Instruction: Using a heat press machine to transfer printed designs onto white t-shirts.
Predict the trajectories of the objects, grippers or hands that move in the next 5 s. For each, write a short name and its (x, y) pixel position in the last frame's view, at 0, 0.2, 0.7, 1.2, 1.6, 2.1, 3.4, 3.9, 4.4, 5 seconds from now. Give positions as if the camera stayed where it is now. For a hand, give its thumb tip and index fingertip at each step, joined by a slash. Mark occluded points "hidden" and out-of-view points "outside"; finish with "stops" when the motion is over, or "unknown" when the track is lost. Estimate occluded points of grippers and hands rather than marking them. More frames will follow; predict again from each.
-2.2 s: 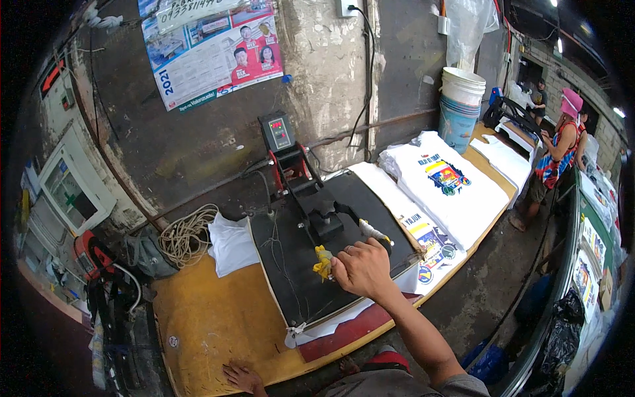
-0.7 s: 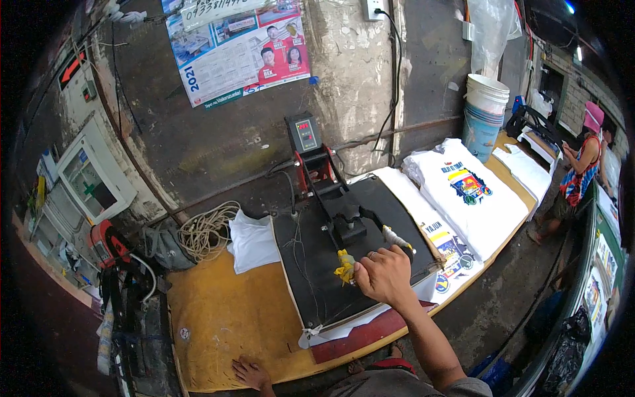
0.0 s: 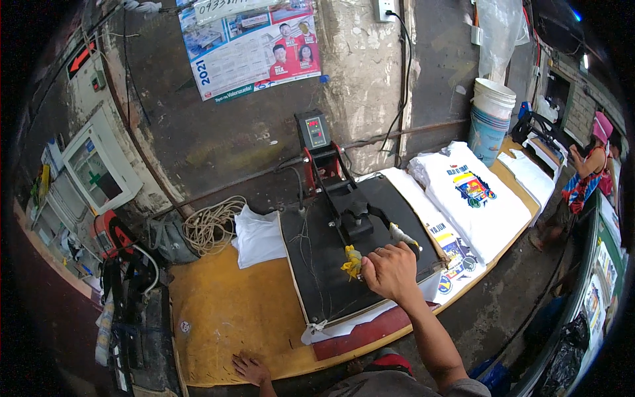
black heat press lid with lever handle: (355, 230) (355, 229) (353, 230) (354, 230) (352, 229) (353, 227) (348, 233) (347, 213) (350, 208) (349, 199)
white transfer paper sheet: hidden hidden hidden hidden hidden hidden hidden hidden (378, 284) (396, 275)
left hand: (251, 360)/(239, 355) (252, 360)/(239, 354) (254, 358)/(240, 355) (261, 357)/(239, 354) (258, 356)/(238, 353) (252, 356)/(239, 352) (407, 270)/(388, 248) (189, 185)/(189, 157) (331, 322)/(326, 308) (350, 328)/(353, 318)
right hand: (365, 260)/(375, 266) (365, 260)/(375, 267) (365, 260)/(375, 267) (364, 261)/(373, 267) (364, 261)/(374, 265) (363, 258)/(373, 264) (376, 287)/(375, 280) (332, 65)/(332, 63) (326, 44)/(309, 21) (438, 326)/(436, 324)

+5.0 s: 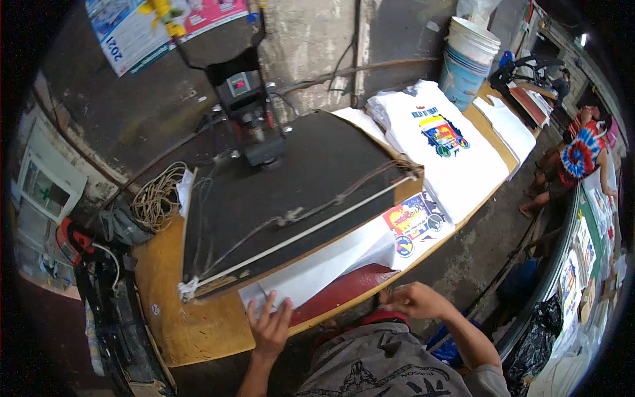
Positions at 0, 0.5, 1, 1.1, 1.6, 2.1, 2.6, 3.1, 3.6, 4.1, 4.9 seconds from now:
white transfer paper sheet: (322, 270) (425, 221) (429, 147) (401, 114) (365, 144) (343, 146) (349, 141) stops
white printed t-shirt: hidden (368, 205) (368, 205) (368, 205) (368, 205) (368, 205) (335, 255) (360, 237) (548, 116) (481, 120) (465, 131)
left hand: (289, 311)/(290, 302) (440, 284)/(442, 281) (439, 271)/(437, 266) (431, 282)/(428, 277) (418, 307)/(413, 306) (411, 327)/(406, 327) (240, 328)/(235, 319) (191, 336)/(188, 321) (457, 224)/(403, 219) (432, 76)/(411, 68) (434, 184)/(422, 170)
right hand: (390, 310)/(389, 304) (463, 203)/(460, 202) (421, 124)/(413, 120) (417, 94)/(410, 90) (383, 170)/(382, 164) (335, 169)/(335, 172) (374, 231)/(365, 242) (400, 207)/(387, 206) (549, 124)/(547, 115) (500, 68)/(494, 61) (490, 143)/(483, 130)

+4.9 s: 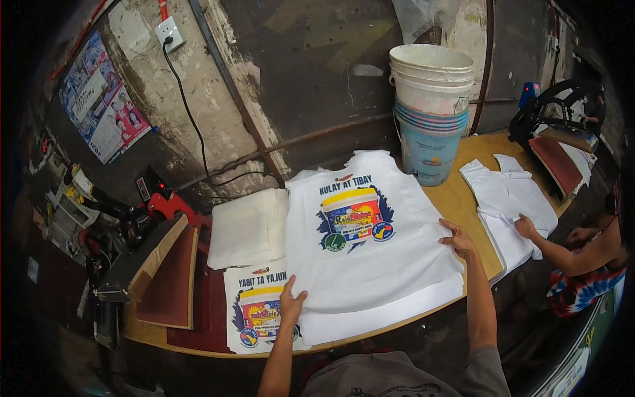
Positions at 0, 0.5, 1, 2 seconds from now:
white printed t-shirt: (365, 236) (368, 249) (366, 251) (339, 259)
left hand: (305, 294)/(293, 276) (299, 321)/(297, 306) (310, 341)/(306, 323) outside
right hand: (440, 246)/(438, 222) (453, 273)/(449, 258) (459, 287)/(455, 269) (340, 340)/(339, 314)

